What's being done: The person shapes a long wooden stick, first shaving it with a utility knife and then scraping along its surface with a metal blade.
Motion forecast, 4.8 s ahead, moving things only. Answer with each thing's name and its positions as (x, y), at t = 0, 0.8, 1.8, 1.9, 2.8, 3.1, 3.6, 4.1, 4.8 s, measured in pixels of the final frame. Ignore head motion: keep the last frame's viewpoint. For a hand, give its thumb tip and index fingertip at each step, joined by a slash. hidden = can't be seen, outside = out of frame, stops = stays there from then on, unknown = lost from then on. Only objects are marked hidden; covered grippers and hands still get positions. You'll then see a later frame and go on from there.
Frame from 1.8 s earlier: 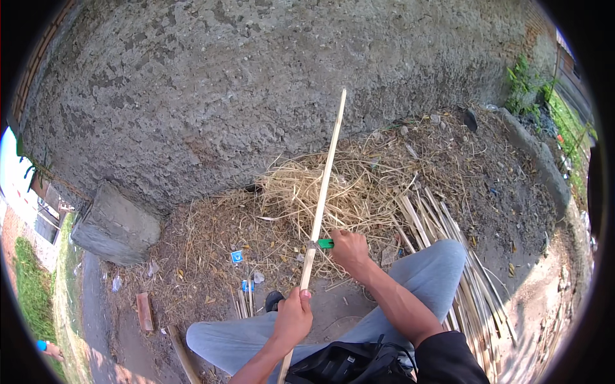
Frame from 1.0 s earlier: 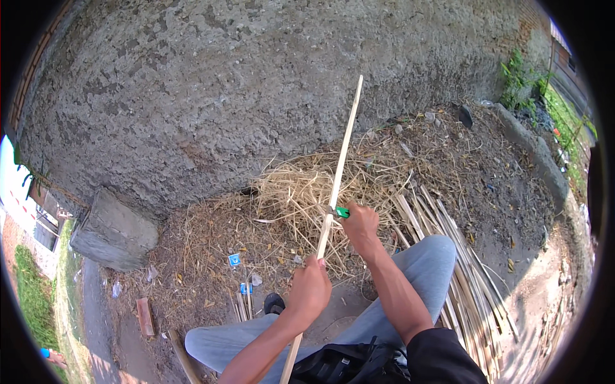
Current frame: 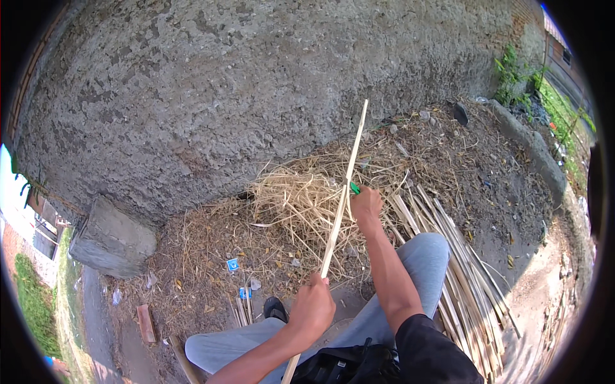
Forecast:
long wooden stick: (333, 236) (326, 273) (294, 279) (291, 274) (255, 248) (287, 260) (301, 279) (302, 290) (308, 299)
green utility knife: (355, 188) (356, 188) (330, 194) (326, 201) (308, 240) (344, 215) (358, 198) (373, 188) (371, 203)
left hand: (327, 283)/(319, 287) (309, 341)/(308, 342) (279, 347)/(284, 350) (278, 345)/(280, 347) (246, 314)/(255, 319) (269, 333)/(275, 337) (265, 366)/(265, 362) (260, 376)/(262, 374) outside
right hand: (357, 196)/(358, 193) (357, 195)/(358, 189) (334, 203)/(338, 200) (331, 211)/(334, 208) (293, 264)/(311, 263) (319, 222)/(321, 216) (346, 194)/(347, 178) (357, 183)/(355, 186) (361, 185)/(358, 189)

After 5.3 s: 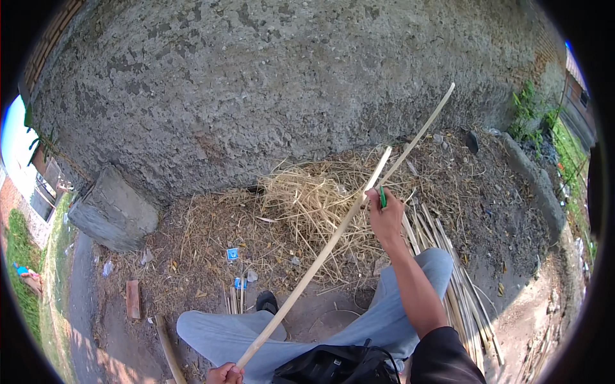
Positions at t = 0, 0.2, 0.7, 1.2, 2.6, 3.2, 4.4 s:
long wooden stick: (300, 287) (299, 287) (300, 299) (291, 305) (287, 284) (288, 284) (239, 308)
green utility knife: (382, 198) (372, 203) (377, 197) (395, 200) (367, 218) (367, 218) (369, 231)
left hand: (240, 372)/(243, 372) (230, 369)/(232, 366) (242, 379)/(242, 383) (230, 381)/(232, 378) (205, 363)/(204, 357) (205, 360)/(204, 356) (240, 324)/(219, 289)
right hand: (373, 197)/(374, 197) (370, 201)/(371, 197) (365, 196)/(361, 200) (387, 187)/(383, 198) (354, 204)/(353, 216) (363, 203)/(354, 208) (368, 214)/(365, 219)

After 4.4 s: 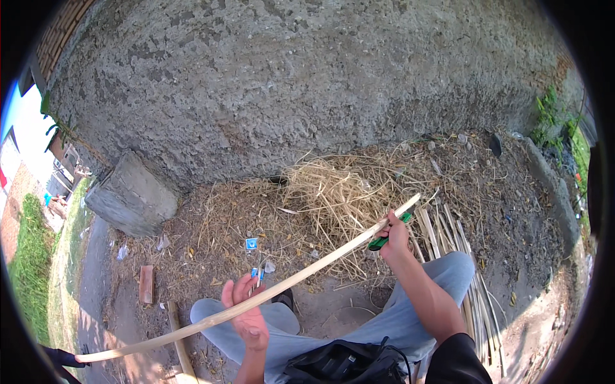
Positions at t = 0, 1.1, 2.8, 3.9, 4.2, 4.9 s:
long wooden stick: (255, 300) (201, 249) (199, 233) (219, 221) (215, 232) (207, 241)
green utility knife: (392, 228) (376, 234) (344, 256) (320, 279) (311, 284) (313, 286)
left hand: (257, 318)/(238, 281) (238, 240)/(251, 255) (242, 232)/(253, 253) (251, 220)/(266, 238) (249, 225)/(264, 244) (241, 232)/(255, 253)
right hand: (392, 211)/(389, 216) (376, 239)/(380, 238) (347, 269)/(345, 270) (324, 290)/(332, 288) (317, 297)/(325, 294) (315, 298)/(324, 298)

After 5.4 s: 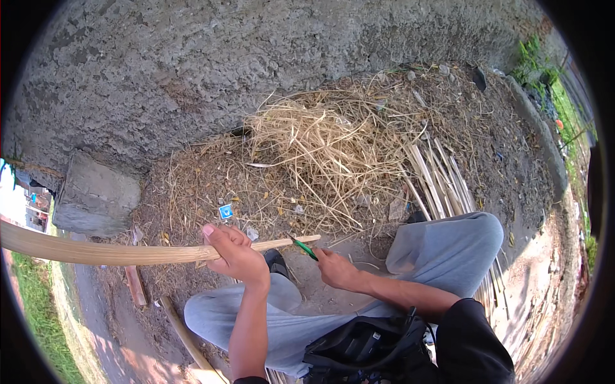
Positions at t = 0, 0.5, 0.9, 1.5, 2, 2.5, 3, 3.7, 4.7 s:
long wooden stick: (159, 255) (163, 261) (168, 266) (162, 270) (168, 273) (161, 268) (164, 251) (157, 258) (163, 213)
green utility knife: (307, 250) (307, 248) (307, 249) (299, 252) (307, 251) (309, 249) (508, 211) hidden hidden
right hand: (318, 264)/(317, 252) (316, 262)/(316, 252) (311, 262)/(316, 259) (308, 261)/(313, 258) (315, 262)/(317, 259) (312, 251)/(313, 255) (500, 220)/(492, 215) (420, 302)/(425, 297) (498, 277)/(497, 270)

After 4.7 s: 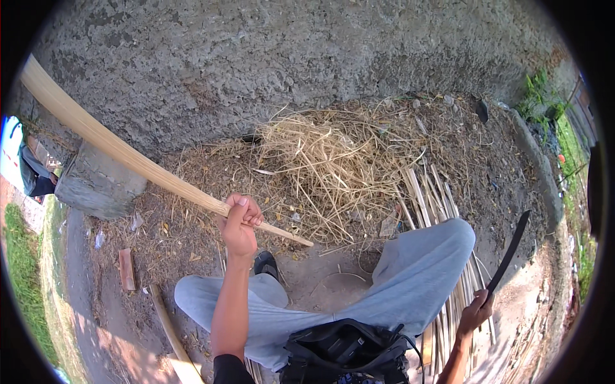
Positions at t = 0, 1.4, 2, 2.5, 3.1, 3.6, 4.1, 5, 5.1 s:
long wooden stick: (183, 189) (182, 245) (170, 247) (173, 246) (175, 239) (168, 239) (169, 237) (176, 237) (181, 232)
machete with wooden handle: (504, 264) (307, 249) (282, 253) (311, 254) (319, 256) (298, 258) (329, 261) (322, 258) (318, 257)
left hand: (233, 194)/(241, 215) (231, 220)/(245, 247) (217, 224)/(231, 250) (219, 224)/(233, 248) (221, 220)/(234, 246) (209, 220)/(223, 244) (211, 217)/(226, 243) (228, 216)/(240, 240) (227, 215)/(239, 239)
right hand: (480, 295)/(480, 289) (307, 265)/(311, 265) (302, 271)/(304, 268) (316, 266)/(321, 264) (324, 269)/(326, 268) (322, 277)/(323, 273) (332, 276)/(331, 272) stops

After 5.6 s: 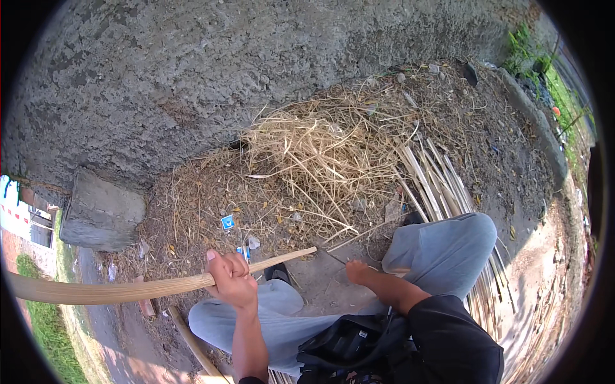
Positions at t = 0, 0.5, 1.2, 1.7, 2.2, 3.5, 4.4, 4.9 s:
long wooden stick: (168, 286) (164, 279) (162, 281) (162, 284) (178, 307) (245, 206) (278, 224) (277, 222)
machete with wooden handle: (335, 257) (334, 258) (321, 258) (340, 256) (334, 260) (422, 138) (443, 148) (445, 154)
left hand: (206, 254)/(223, 278) (188, 251)/(206, 274) (190, 255)/(208, 276) (188, 259)/(205, 279) (196, 276)/(213, 299) (129, 277)/(141, 288) (158, 255)/(163, 262) (162, 255)/(164, 258)
right hand: (350, 270)/(350, 269) (349, 268)/(349, 268) (337, 272)/(338, 269) (354, 271)/(356, 270) (351, 272)/(353, 271) (399, 163)/(383, 153) (404, 172)/(406, 163) (402, 176)/(404, 161)

